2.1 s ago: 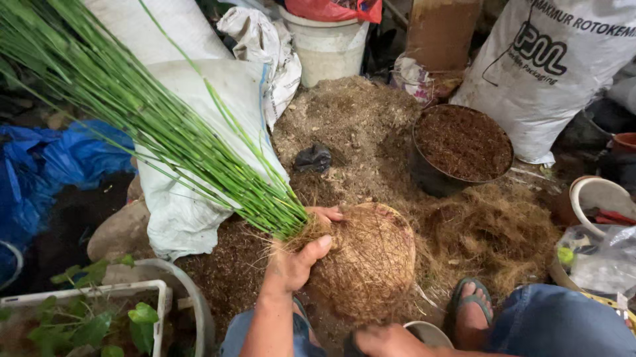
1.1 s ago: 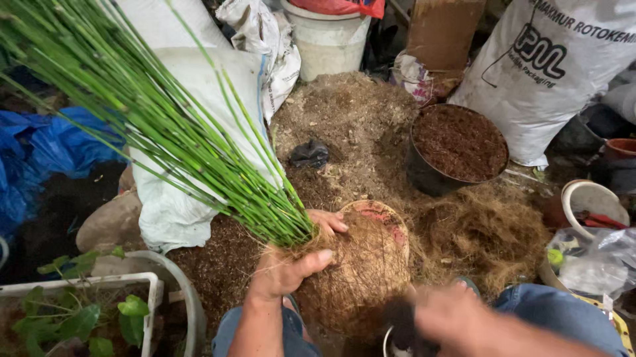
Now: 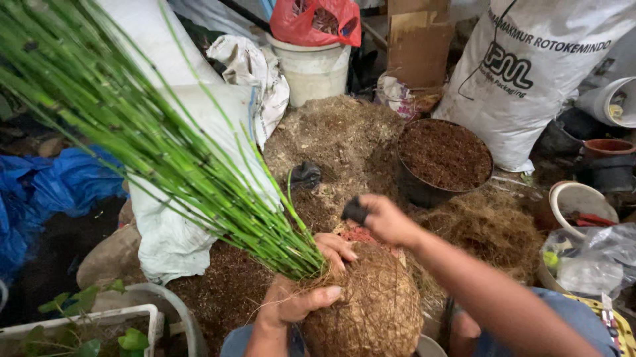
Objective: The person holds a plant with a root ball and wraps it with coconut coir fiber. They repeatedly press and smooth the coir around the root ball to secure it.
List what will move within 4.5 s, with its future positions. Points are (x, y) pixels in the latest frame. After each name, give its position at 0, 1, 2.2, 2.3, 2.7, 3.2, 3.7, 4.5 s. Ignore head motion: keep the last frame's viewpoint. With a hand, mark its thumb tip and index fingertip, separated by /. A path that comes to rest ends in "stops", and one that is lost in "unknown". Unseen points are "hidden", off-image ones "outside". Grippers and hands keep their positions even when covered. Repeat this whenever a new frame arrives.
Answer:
green horsetail plant with coir-wrapped root ball: (353, 296) (371, 230) (369, 256) (371, 255) (377, 263) (375, 243) (386, 228) (381, 218)
left hand: (335, 290)/(339, 268) (331, 199)/(329, 182) (328, 255)/(316, 236) (343, 276)/(326, 226) (337, 254)/(337, 226) (322, 227)/(354, 224) (304, 230)/(342, 221) (305, 233)/(345, 217)
right hand: (353, 220)/(348, 220) (424, 212)/(387, 220) (420, 210)/(389, 217) (421, 217)/(392, 212) (409, 230)/(396, 222) (388, 245)/(389, 204) (395, 216)/(388, 197) (403, 213)/(393, 183)

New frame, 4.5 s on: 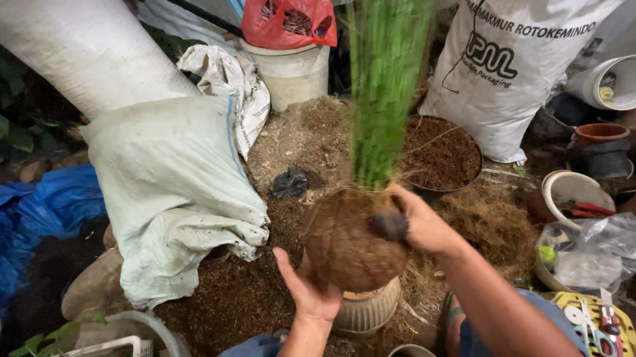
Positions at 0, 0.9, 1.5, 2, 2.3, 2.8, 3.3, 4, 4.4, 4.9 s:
green horsetail plant with coir-wrapped root ball: (358, 228) (344, 233) (335, 230) (331, 228) (337, 232) (348, 246) (368, 245) (370, 230) (346, 221) (337, 242)
left hand: (282, 250)/(324, 228) (294, 247)/(325, 228) (285, 246)/(314, 220) (280, 248)/(310, 222) (281, 248)/(313, 220) (286, 245)/(324, 228) (300, 240)/(323, 232) (358, 277)/(314, 219) (277, 246)/(305, 221) (278, 239)/(315, 223)
right hand: (376, 224)/(366, 191) (349, 245)/(356, 201) (341, 251)/(365, 186) (345, 257)/(378, 201) (406, 223)/(375, 207) (403, 202)/(367, 213) (389, 215)/(370, 217) (399, 228)/(373, 223) (415, 221)/(382, 213) (412, 204)/(386, 186)

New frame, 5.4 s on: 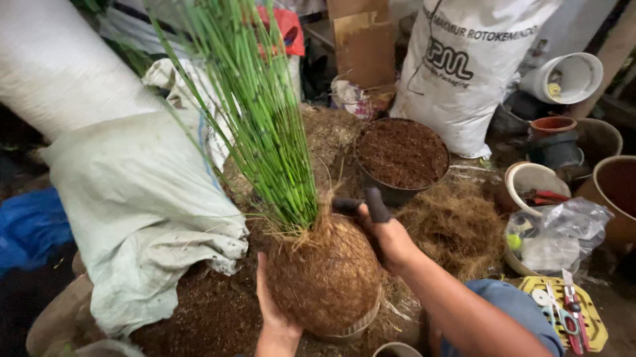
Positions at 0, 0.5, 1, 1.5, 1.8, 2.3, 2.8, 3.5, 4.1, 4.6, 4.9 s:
green horsetail plant with coir-wrapped root ball: (320, 264) (342, 283) (327, 268) (323, 261) (316, 254) (337, 247) (330, 261) (330, 247) (323, 248) (333, 252) (333, 252)
left hand: (286, 317)/(269, 256) (285, 257)/(323, 251) (271, 258)/(304, 240) (262, 268)/(297, 243) (261, 272)/(289, 245) (247, 256)/(296, 235) (281, 265)/(293, 236) (265, 264)/(294, 237) (269, 278)/(281, 230) (255, 248)/(309, 224) (267, 258)/(307, 236)
right hand: (366, 208)/(348, 222) (366, 215)/(353, 230) (382, 211)/(349, 231) (385, 217)/(348, 223) (385, 216)/(347, 228) (374, 222)/(344, 225) (393, 204)/(362, 214) (379, 226)/(343, 227) (380, 221)/(352, 224) (368, 230)/(345, 230) (369, 228)/(349, 228)

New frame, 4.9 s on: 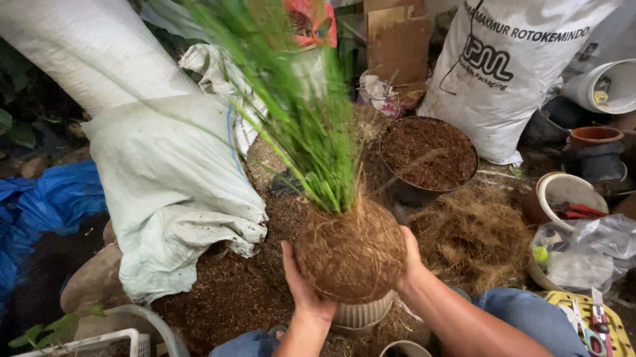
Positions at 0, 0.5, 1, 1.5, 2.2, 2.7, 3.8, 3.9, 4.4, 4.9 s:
green horsetail plant with coir-wrapped root ball: (349, 243) (348, 241) (355, 239) (352, 238) (350, 245) (369, 261) (344, 242) (343, 240) (364, 233) (368, 235)
left hand: (284, 244)/(324, 225) (273, 259)/(308, 231) (269, 253)/(326, 227) (283, 250)/(329, 226) (274, 247)/(322, 232) (283, 246)/(314, 229) (260, 250)/(301, 221) (256, 256)/(290, 224) (362, 317)/(284, 245) (383, 313)/(305, 258)
right hand: (386, 221)/(366, 221) (389, 223)/(361, 225) (381, 217)/(357, 220) (395, 201)/(376, 210) (396, 205)/(368, 211) (386, 219)/(366, 218) (386, 200)/(358, 207) (385, 200)/(357, 211) (378, 206)/(361, 204) (376, 207)/(361, 207)

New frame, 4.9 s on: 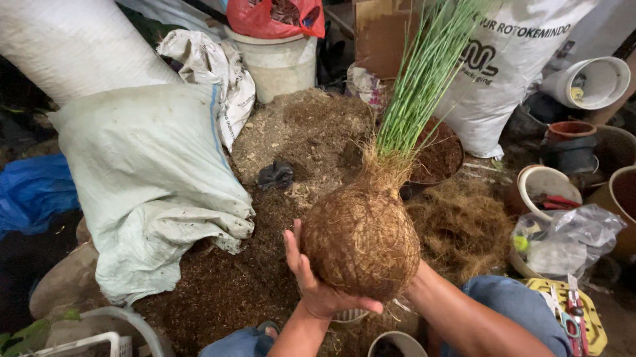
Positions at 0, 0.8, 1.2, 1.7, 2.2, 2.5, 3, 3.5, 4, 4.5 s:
green horsetail plant with coir-wrapped root ball: (363, 231) (359, 229) (361, 224) (342, 237) (348, 228) (350, 236) (335, 231) (346, 245) (334, 225) (337, 236)
left hand: (379, 309)/(301, 254) (380, 307)/(297, 263) (341, 285)/(325, 232) (284, 235)/(319, 216) (267, 242)/(315, 216) (282, 235)/(324, 217) (274, 246)/(309, 221) (274, 239)/(315, 216) (267, 245)/(303, 214) (265, 249)/(308, 217)
right hand: (369, 203)/(354, 203) (371, 201)/(358, 204) (375, 198)/(362, 203) (400, 195)/(377, 203) (401, 208)/(367, 203) (379, 215)/(366, 217) (407, 203)/(357, 206) (370, 211)/(356, 213) (383, 179)/(365, 191) (364, 191)/(344, 196)

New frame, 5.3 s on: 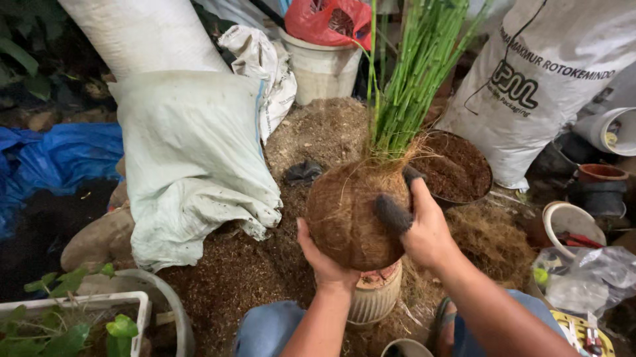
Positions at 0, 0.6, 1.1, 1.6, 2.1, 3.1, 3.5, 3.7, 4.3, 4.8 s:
green horsetail plant with coir-wrapped root ball: (360, 206) (367, 218) (364, 212) (362, 208) (360, 212) (364, 204) (363, 203) (363, 207) (359, 209) (367, 216)
left hand: (300, 223)/(332, 199) (290, 220)/(338, 195) (302, 226)/(337, 203) (304, 231)/(337, 206) (296, 217)/(344, 195) (301, 222)/(338, 205) (304, 224)/(340, 204) (304, 223)/(342, 202) (302, 226)/(337, 203) (309, 228)/(345, 207)
right hand: (381, 205)/(396, 174) (398, 221)/(395, 177) (377, 223)/(398, 178) (377, 217)/(400, 177) (376, 214)/(380, 171) (368, 221)/(388, 179) (365, 201)/(379, 168) (367, 197)/(378, 173) (431, 196)/(407, 180) (447, 218)/(408, 199)

